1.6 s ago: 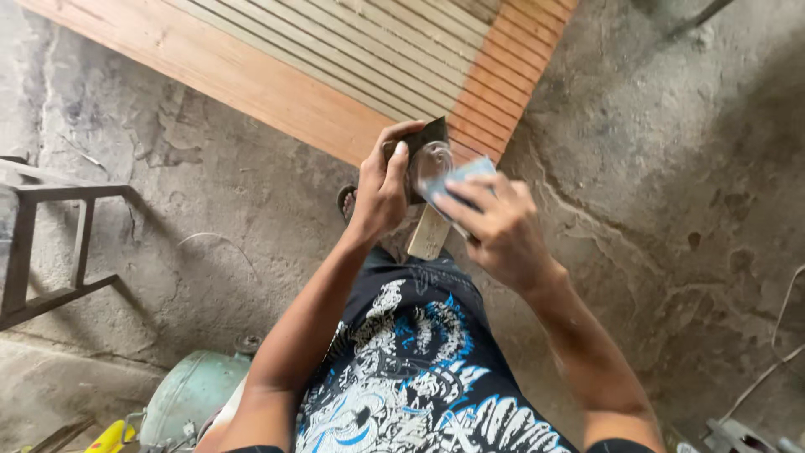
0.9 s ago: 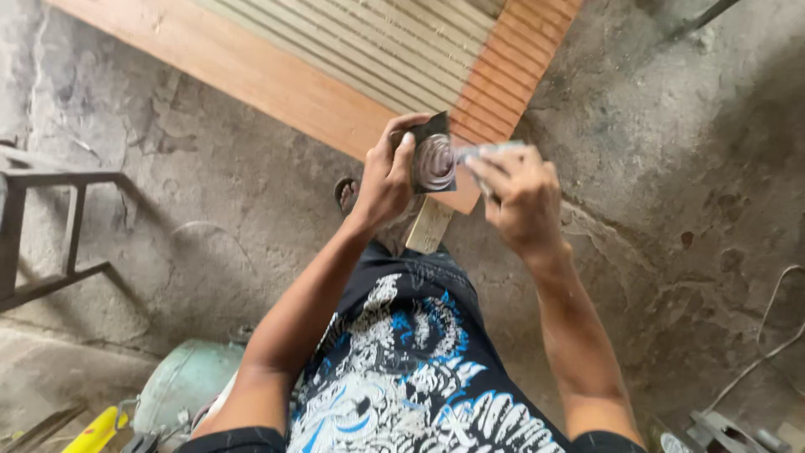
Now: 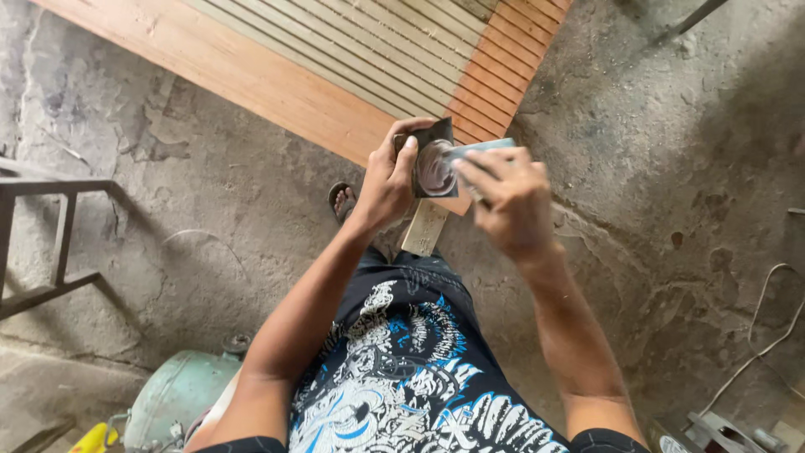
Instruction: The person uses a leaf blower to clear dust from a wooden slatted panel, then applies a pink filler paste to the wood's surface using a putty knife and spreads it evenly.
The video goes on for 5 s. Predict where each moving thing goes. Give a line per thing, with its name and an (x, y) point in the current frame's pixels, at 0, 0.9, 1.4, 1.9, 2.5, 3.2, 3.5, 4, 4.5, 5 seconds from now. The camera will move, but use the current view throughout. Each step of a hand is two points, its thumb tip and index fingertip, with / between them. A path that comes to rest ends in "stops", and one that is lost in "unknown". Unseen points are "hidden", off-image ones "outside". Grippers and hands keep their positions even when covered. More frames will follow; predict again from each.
wide dark metal scraper with wooden grip: (429, 159) (479, 188) (442, 187) (462, 225) (473, 193) (465, 182) (458, 181) (479, 190) (452, 189) (426, 159)
small gray metal putty knife: (475, 155) (541, 211) (530, 210) (536, 231) (510, 191) (485, 212) (465, 224) (521, 223) (504, 213) (549, 176)
left hand: (405, 141)/(424, 127) (444, 171)/(480, 134) (412, 150)/(456, 126) (446, 195)/(481, 191) (477, 169)/(478, 188) (471, 165)/(469, 182) (454, 160)/(455, 174) (449, 163)/(466, 148) (425, 170)/(450, 153) (395, 144)/(426, 132)
right hand: (475, 196)/(457, 176) (535, 252)/(537, 228) (556, 225)/(555, 219) (515, 213)/(538, 192) (523, 227)/(486, 192) (471, 245)/(449, 222) (455, 248)/(436, 227) (517, 276)/(516, 241) (510, 231)/(502, 205) (576, 195)/(573, 155)

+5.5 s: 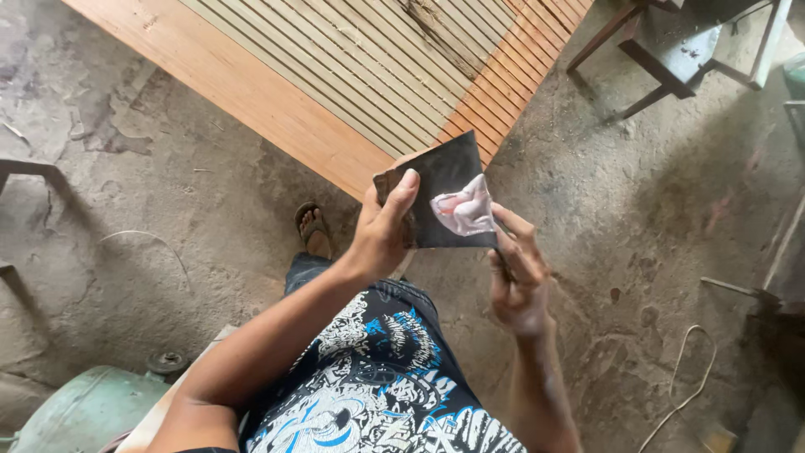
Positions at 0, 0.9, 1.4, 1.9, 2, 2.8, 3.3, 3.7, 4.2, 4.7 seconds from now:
wide dark metal scraper with wooden grip: (438, 195) (412, 197) (388, 178) (347, 155) (353, 152) (414, 139) (454, 135) (452, 146) (451, 138) (428, 57)
small gray metal putty knife: (496, 239) (435, 244) (435, 187) (375, 178) (366, 182) (477, 181) (466, 171) (482, 170) (492, 161) (484, 167)
left hand: (417, 177)/(443, 163) (400, 167)/(409, 166) (366, 159)/(388, 166) (348, 134)/(359, 151) (352, 130)/(358, 146) (392, 109)/(412, 128) (451, 114)/(445, 136) (438, 104)/(434, 128) (453, 113)/(441, 144) (428, 40)/(435, 73)
right hand: (505, 244)/(497, 215) (446, 276)/(417, 248) (411, 222)/(417, 190) (349, 216)/(340, 169) (339, 215)/(330, 169) (453, 202)/(461, 172) (439, 200)/(434, 171) (471, 202)/(480, 171) (463, 194)/(466, 157) (468, 205)/(470, 170)

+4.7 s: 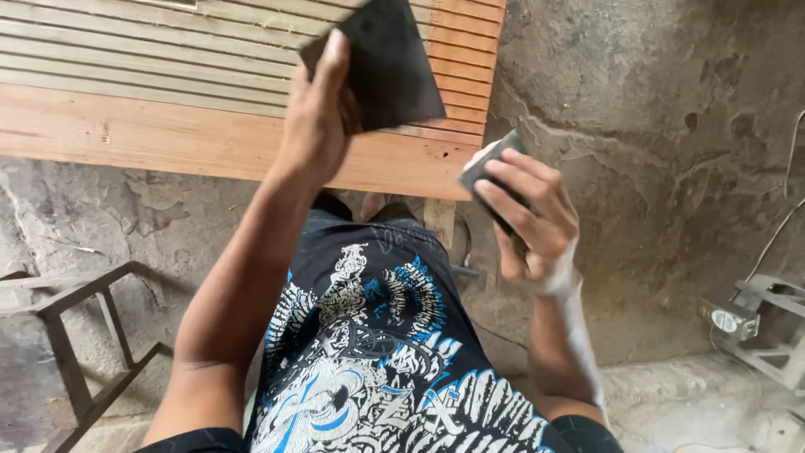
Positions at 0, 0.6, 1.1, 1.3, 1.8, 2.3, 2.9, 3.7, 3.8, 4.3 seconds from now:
wide dark metal scraper with wooden grip: (377, 69) (415, 163) (297, 161) (254, 199) (268, 202) (264, 189) (213, 203) (183, 196) (204, 197) (292, 213)
small gray metal putty knife: (496, 174) (495, 177) (428, 206) (412, 193) (406, 187) (428, 182) (390, 204) (331, 177) (324, 195) (318, 230)
left hand: (367, 55)/(394, 77) (394, 133)/(411, 146) (269, 147)/(293, 145) (219, 187)/(240, 181) (238, 191)/(257, 192) (233, 184)/(249, 198) (174, 193)/(199, 189) (148, 187)/(172, 186) (168, 181)/(197, 175) (279, 183)/(300, 192)
right hand: (494, 218)/(481, 189) (490, 220)/(472, 189) (436, 214)/(419, 194) (409, 214)/(402, 190) (413, 201)/(405, 183) (430, 211)/(420, 188) (393, 210)/(385, 192) (332, 194)/(323, 172) (331, 201)/(320, 181) (331, 271)/(296, 243)

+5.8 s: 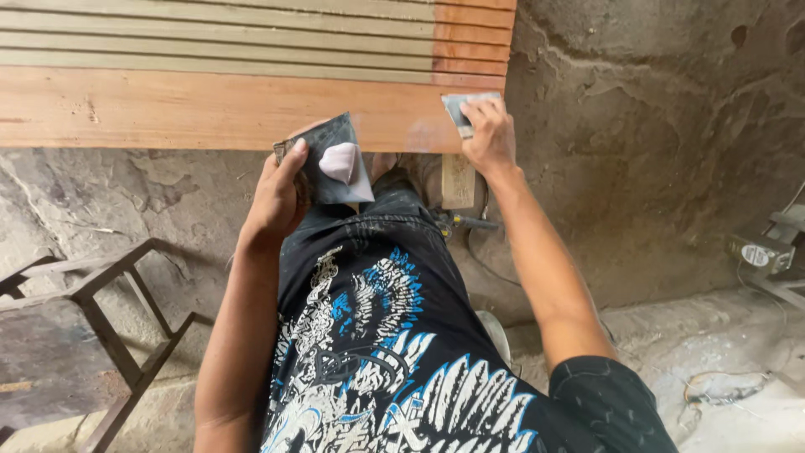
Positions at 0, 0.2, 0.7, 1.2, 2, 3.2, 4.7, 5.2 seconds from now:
wide dark metal scraper with wooden grip: (328, 161) (321, 156) (327, 165) (327, 157) (356, 150) (367, 152) (352, 168) (364, 161)
small gray metal putty knife: (469, 111) (463, 112) (453, 123) (446, 111) (498, 101) (514, 110) (469, 146) (460, 150)
left hand: (300, 139)/(324, 126) (292, 139)/(316, 129) (295, 146)/(319, 139) (300, 139)/(325, 127) (332, 133)/(352, 128) (344, 131)/(369, 130) (332, 144)/(342, 160) (341, 140)/(367, 128)
right hand: (466, 130)/(463, 112) (463, 130)/(459, 110) (450, 133)/(443, 111) (449, 120)/(442, 99) (500, 118)/(495, 98) (519, 108)/(518, 90) (477, 155)/(470, 129) (473, 161)/(465, 138)

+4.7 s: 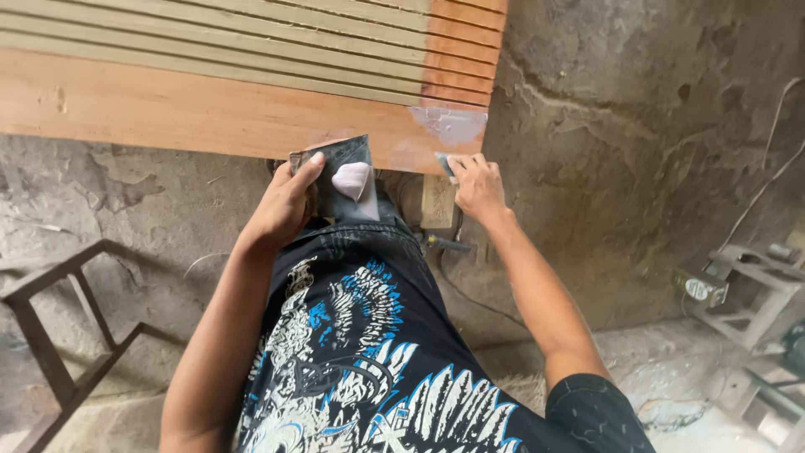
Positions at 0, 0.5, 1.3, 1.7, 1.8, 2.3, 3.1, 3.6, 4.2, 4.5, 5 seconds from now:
wide dark metal scraper with wooden grip: (340, 179) (353, 173) (365, 164) (326, 109) (307, 112) (328, 155) (337, 128) (346, 140) (253, 164) (190, 131) (114, 117)
small gray metal putty knife: (452, 166) (443, 169) (435, 175) (446, 170) (462, 152) (456, 142) (415, 138) (412, 164) (421, 130) (408, 124) (380, 102)
left hand: (322, 154)/(330, 171) (333, 151)/(358, 141) (352, 139)/(362, 156) (303, 91)/(329, 78) (283, 91)/(306, 72) (309, 136)/(329, 124) (297, 115)/(314, 75) (322, 120)/(344, 103) (216, 143)/(231, 117) (152, 107)/(176, 80) (76, 107)/(107, 82)
right hand: (459, 175)/(453, 150) (455, 180)/(448, 158) (454, 205)/(422, 182) (459, 188)/(440, 162) (466, 168)/(454, 144) (454, 169)/(447, 137) (420, 162)/(404, 137) (431, 198)/(395, 178) (420, 133)/(411, 115) (411, 123)/(403, 106) (376, 124)/(372, 103)

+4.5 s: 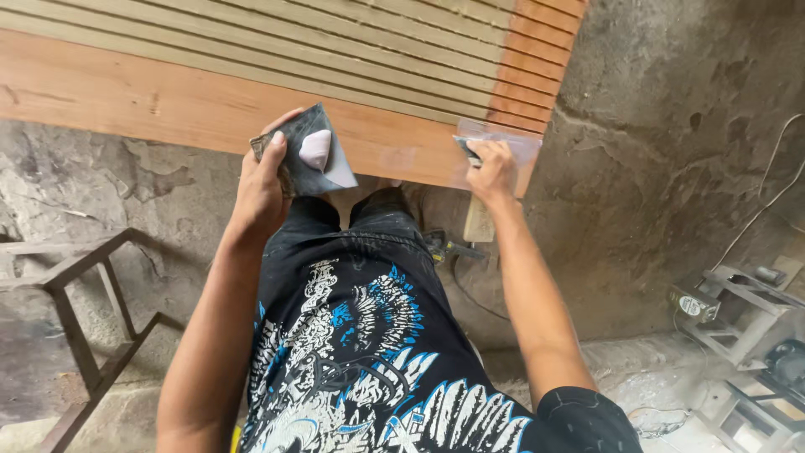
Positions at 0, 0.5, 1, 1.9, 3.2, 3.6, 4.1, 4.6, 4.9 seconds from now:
wide dark metal scraper with wooden grip: (307, 154) (239, 135) (265, 129) (234, 141) (194, 141) (169, 137) (110, 124) (41, 122) (28, 135)
small gray metal putty knife: (472, 150) (451, 129) (418, 127) (366, 110) (497, 135) (360, 103) (295, 88) (272, 100) (243, 93)
left hand: (280, 131)/(299, 106) (211, 125)/(235, 102) (235, 113)/(260, 91) (207, 129)/(232, 106) (158, 119)/(191, 99) (133, 114)/(165, 93) (66, 106)/(106, 89) outside/(40, 81) outside/(22, 88)
right hand: (475, 148)/(469, 133) (444, 148)/(443, 128) (421, 148)/(418, 128) (368, 138)/(365, 116) (495, 134)/(496, 132) (358, 110)/(361, 102) (297, 112)/(290, 89) (276, 113)/(264, 87) (244, 110)/(234, 76)

